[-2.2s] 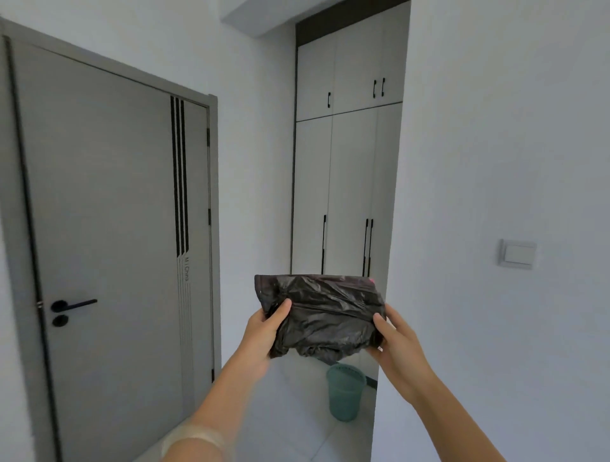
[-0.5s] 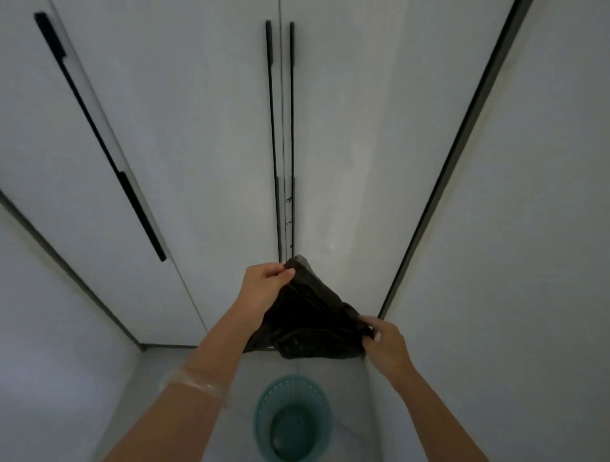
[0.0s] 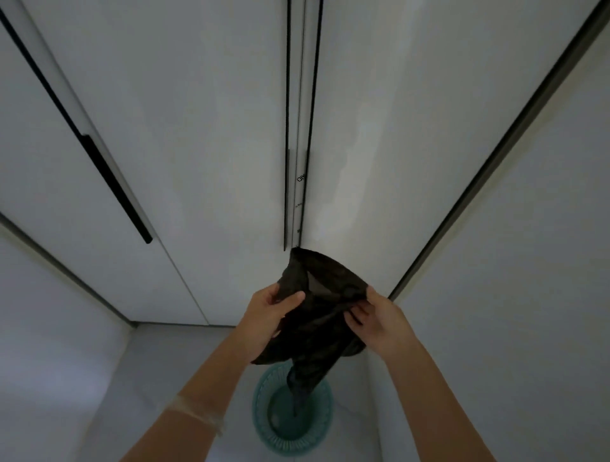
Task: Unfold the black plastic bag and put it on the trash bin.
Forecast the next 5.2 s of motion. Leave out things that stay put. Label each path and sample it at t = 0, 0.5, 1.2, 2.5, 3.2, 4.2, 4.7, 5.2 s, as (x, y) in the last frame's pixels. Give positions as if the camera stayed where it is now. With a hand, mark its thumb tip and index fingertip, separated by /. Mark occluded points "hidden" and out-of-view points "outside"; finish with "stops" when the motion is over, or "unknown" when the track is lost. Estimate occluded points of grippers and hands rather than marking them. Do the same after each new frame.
black plastic bag: (316, 314) (318, 334) (306, 386) (299, 412) (294, 388) (297, 415) (299, 388) (298, 390)
left hand: (306, 297)/(306, 296) (233, 288)/(229, 302) (244, 397)/(250, 394) (264, 392)/(266, 380) (263, 360)/(264, 363) (259, 436)/(256, 440) (259, 412)/(264, 408) (262, 419)/(266, 413)
right hand: (360, 290)/(351, 290) (400, 298)/(402, 295) (354, 422)/(341, 417) (328, 376)/(322, 376) (327, 353)/(324, 358) (337, 431)/(334, 434) (329, 430)/(323, 431) (321, 432)/(319, 430)

